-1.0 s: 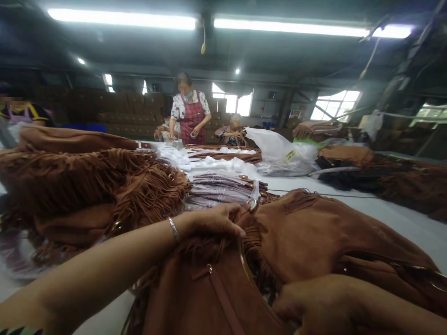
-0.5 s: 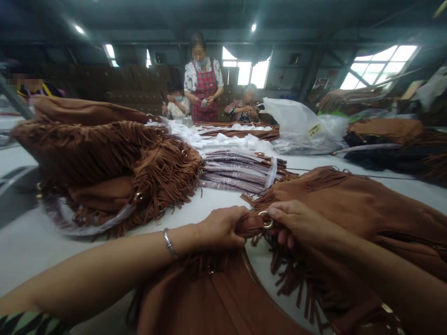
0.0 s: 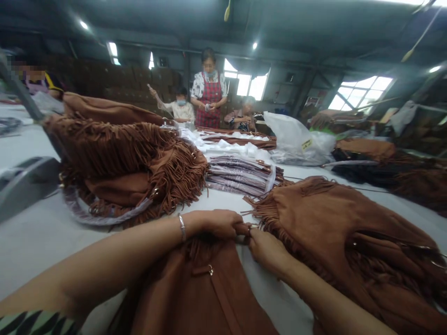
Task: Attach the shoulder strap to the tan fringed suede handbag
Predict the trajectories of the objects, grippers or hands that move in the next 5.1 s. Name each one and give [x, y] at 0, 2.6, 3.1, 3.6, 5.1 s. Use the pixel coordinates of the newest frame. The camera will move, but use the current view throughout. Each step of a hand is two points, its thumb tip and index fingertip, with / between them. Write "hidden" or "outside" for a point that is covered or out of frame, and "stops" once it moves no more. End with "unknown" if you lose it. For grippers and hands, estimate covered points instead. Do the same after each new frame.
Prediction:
tan fringed suede handbag: [199, 296] [216, 252] [216, 252] [216, 252] [208, 282]
plastic-wrapped brown shoulder strap: hidden [307, 237] [343, 287] [374, 303] [282, 248]
left hand: [231, 235]/[239, 234] [314, 211]/[322, 242] [386, 293]/[375, 334] unknown

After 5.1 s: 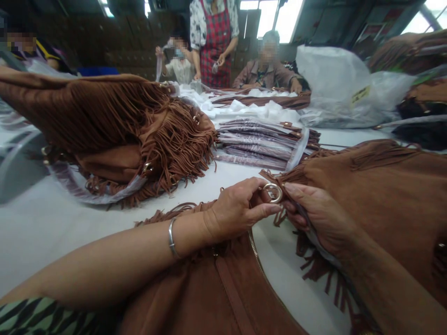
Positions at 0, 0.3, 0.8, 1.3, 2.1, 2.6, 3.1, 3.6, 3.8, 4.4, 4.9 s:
tan fringed suede handbag: [206, 296] [208, 299] [204, 305] [201, 301] [198, 310] [198, 316] [195, 319] [193, 314] [190, 316] [194, 317] [196, 310]
plastic-wrapped brown shoulder strap: [323, 251] [324, 253] [323, 257] [317, 256] [317, 262] [320, 269] [325, 278] [326, 275] [324, 277] [337, 283] [337, 280]
left hand: [282, 208]/[272, 195] [281, 217]/[269, 207] [278, 218]/[266, 208] [285, 221]/[264, 209] [283, 238]/[262, 220] [284, 251]/[263, 229] [283, 265]/[265, 242] [280, 258]/[279, 230] [275, 249]/[280, 230] [274, 254]/[283, 229] [277, 251]/[275, 226]
right hand: [282, 184]/[282, 198] [277, 189]/[285, 205] [278, 192]/[284, 207] [277, 193]/[286, 210] [278, 202]/[286, 221] [283, 214]/[297, 234] [295, 223]/[309, 242] [291, 217]/[308, 238] [291, 220]/[303, 244] [300, 241]/[321, 266] [295, 236]/[309, 259]

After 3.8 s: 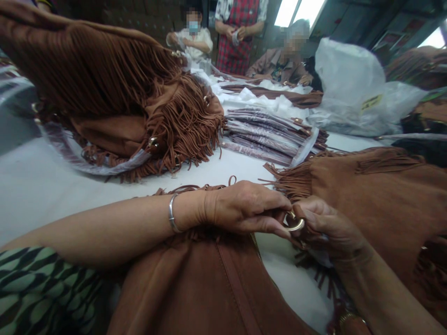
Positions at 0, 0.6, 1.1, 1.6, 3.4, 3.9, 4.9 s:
tan fringed suede handbag: [199, 288] [201, 289] [201, 284] [204, 284] [213, 268] outside outside
plastic-wrapped brown shoulder strap: [330, 265] [345, 271] [344, 268] [345, 277] hidden [401, 321] [342, 295]
left hand: [285, 236]/[289, 219] [281, 240]/[291, 218] [283, 238]/[280, 216] [274, 221]/[283, 195] [268, 194]/[263, 175] [332, 234]/[312, 209] unknown
right hand: [304, 210]/[309, 234] [311, 230]/[327, 255] [306, 226]/[314, 248] [289, 220]/[285, 237] unknown

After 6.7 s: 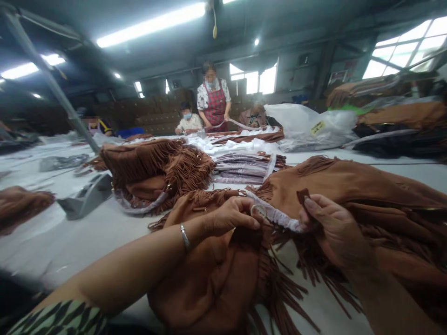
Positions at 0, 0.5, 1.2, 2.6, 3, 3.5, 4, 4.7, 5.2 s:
tan fringed suede handbag: [213, 265] [211, 248] [210, 255] [211, 261] [211, 256] [207, 259] [207, 260] [194, 265] [206, 251]
plastic-wrapped brown shoulder strap: [281, 219] [262, 217] [267, 222] [273, 225] [270, 225] [271, 225] [271, 222] [271, 237] [272, 217]
left hand: [263, 228]/[256, 218] [262, 232]/[262, 223] [267, 233]/[262, 228] [260, 226]/[276, 230] [254, 229]/[275, 226] [264, 237]/[279, 238] [265, 236]/[277, 240] [263, 247]/[269, 244] [264, 221]/[283, 235]
right hand: [302, 199]/[304, 207] [266, 213]/[268, 221] [264, 214]/[267, 222] [285, 212]/[291, 227] [284, 216]/[290, 231] [283, 214]/[286, 233] [270, 230]/[269, 228] [262, 233]/[268, 237] [261, 220]/[271, 225]

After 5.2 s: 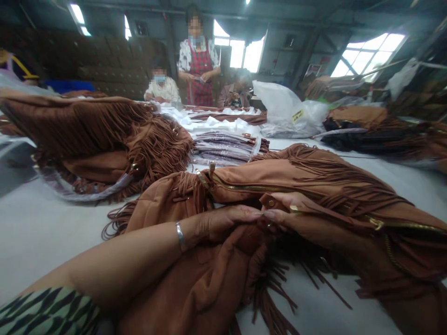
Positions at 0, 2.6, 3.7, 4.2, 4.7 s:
tan fringed suede handbag: [196, 262] [189, 271] [183, 274] [184, 273] [180, 273]
plastic-wrapped brown shoulder strap: [271, 209] hidden hidden [271, 238] [267, 238]
left hand: [262, 214]/[280, 228] [258, 224]/[262, 234] [258, 230]/[259, 242] [258, 229]/[256, 240] [260, 234]/[256, 244]

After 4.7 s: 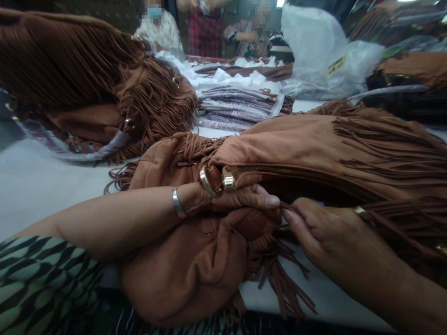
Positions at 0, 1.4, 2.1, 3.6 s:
tan fringed suede handbag: [187, 240] [183, 233] [173, 191] [173, 189]
plastic-wrapped brown shoulder strap: [290, 210] [318, 218] [264, 199] [266, 225]
left hand: [287, 206]/[278, 217] [299, 218]/[277, 202] [255, 200]/[250, 200] [257, 229]/[247, 215]
right hand: [289, 213]/[296, 227] [300, 209]/[301, 219] [260, 189]/[270, 219] [260, 226]/[282, 247]

